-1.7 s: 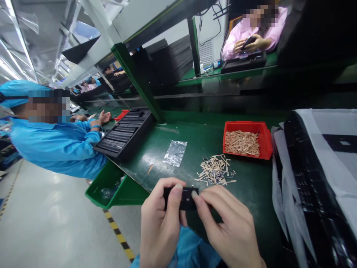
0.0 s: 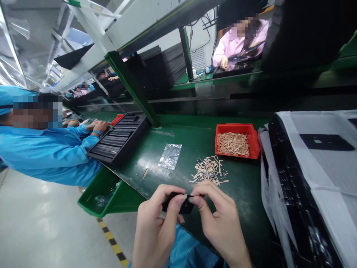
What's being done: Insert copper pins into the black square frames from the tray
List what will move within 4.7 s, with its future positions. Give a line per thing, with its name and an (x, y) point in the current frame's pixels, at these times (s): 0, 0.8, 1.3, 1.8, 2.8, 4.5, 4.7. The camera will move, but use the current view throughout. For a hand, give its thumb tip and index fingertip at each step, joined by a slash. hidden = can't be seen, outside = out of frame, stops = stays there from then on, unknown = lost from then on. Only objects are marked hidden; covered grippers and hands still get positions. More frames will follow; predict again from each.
black square frame: (181, 203) (217, 217) (199, 220) (196, 238) (205, 231) (206, 241) (205, 251)
left hand: (178, 194)/(185, 197) (216, 232)/(224, 225) unknown
right hand: (195, 192)/(195, 205) (225, 211)/(220, 224) (225, 231)/(217, 224) (229, 246)/(219, 237) (226, 222)/(221, 233) (236, 251)/(230, 235) outside/(234, 250)

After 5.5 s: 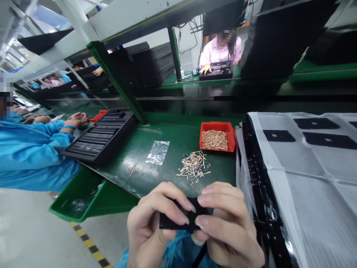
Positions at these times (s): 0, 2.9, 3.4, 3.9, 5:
black square frame: hidden outside outside (328, 143) (177, 165)
left hand: (181, 233)/(184, 227) (202, 102)/(197, 100) outside outside (179, 164)/(179, 173)

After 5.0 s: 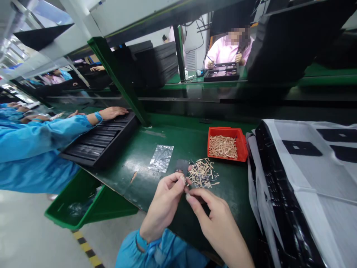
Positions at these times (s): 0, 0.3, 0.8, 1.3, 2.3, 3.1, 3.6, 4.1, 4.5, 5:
black square frame: (182, 171) (188, 171) (187, 169) (190, 169) (175, 172) (167, 135) (178, 152) (192, 188) (195, 199) (194, 203)
thin copper pin strip: (186, 189) (189, 188) (183, 182) (187, 191) (192, 187) (185, 185) (217, 195) (227, 197) (227, 205) (227, 206)
left hand: (188, 176)/(187, 186) (194, 179)/(190, 188) (188, 184)/(187, 187) (193, 193)/(183, 195) (194, 187)/(197, 180) (171, 214)/(181, 128) (191, 178)/(191, 160) (220, 205)/(216, 201) (211, 210)/(221, 199) (212, 212)/(222, 198)
right hand: (192, 195)/(186, 198) (190, 192)/(184, 195) (190, 198)/(182, 209) (194, 198)/(185, 213) (195, 193)/(190, 194) (207, 171)/(189, 173) (230, 190)/(213, 198) (228, 198)/(227, 208) (223, 206)/(226, 217) (221, 204)/(224, 219)

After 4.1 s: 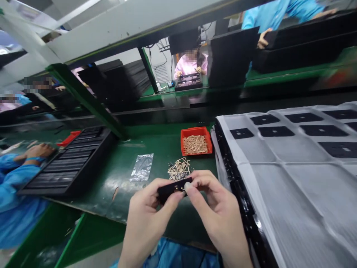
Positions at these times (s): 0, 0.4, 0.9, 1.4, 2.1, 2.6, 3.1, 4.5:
black square frame: (175, 189) (175, 198) (175, 201) (180, 203) (177, 203) (176, 207) (175, 212) (167, 263)
thin copper pin strip: (189, 185) (189, 190) (187, 191) (189, 191) (183, 194) hidden hidden hidden
left hand: (184, 192)/(181, 190) (179, 199)/(186, 188) (180, 200)/(187, 187) (175, 196)/(188, 192) (166, 197)/(174, 204) unknown
right hand: (189, 184)/(190, 193) (186, 192)/(188, 200) (183, 191)/(186, 201) (186, 193)/(186, 203) (183, 200)/(182, 201) unknown

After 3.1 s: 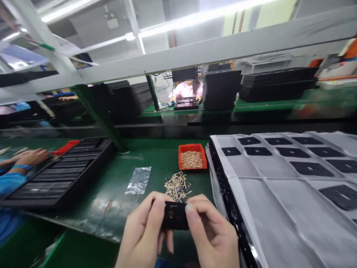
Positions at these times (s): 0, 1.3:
black square frame: (176, 215) (167, 266)
left hand: (168, 195)/(172, 218) (167, 256)/outside
right hand: (191, 205)/(187, 222) (193, 256)/(180, 251)

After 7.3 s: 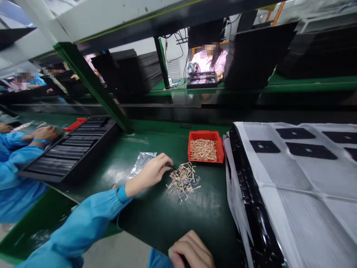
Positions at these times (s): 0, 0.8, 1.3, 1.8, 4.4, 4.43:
thin copper pin strip: hidden hidden (174, 203) (172, 194) (184, 210) (182, 204)
left hand: (175, 173)/(175, 167) (165, 174)/(166, 183) (168, 181)/(169, 189) (171, 175)/(174, 187) (166, 188)/(166, 185) (163, 188)/(163, 186)

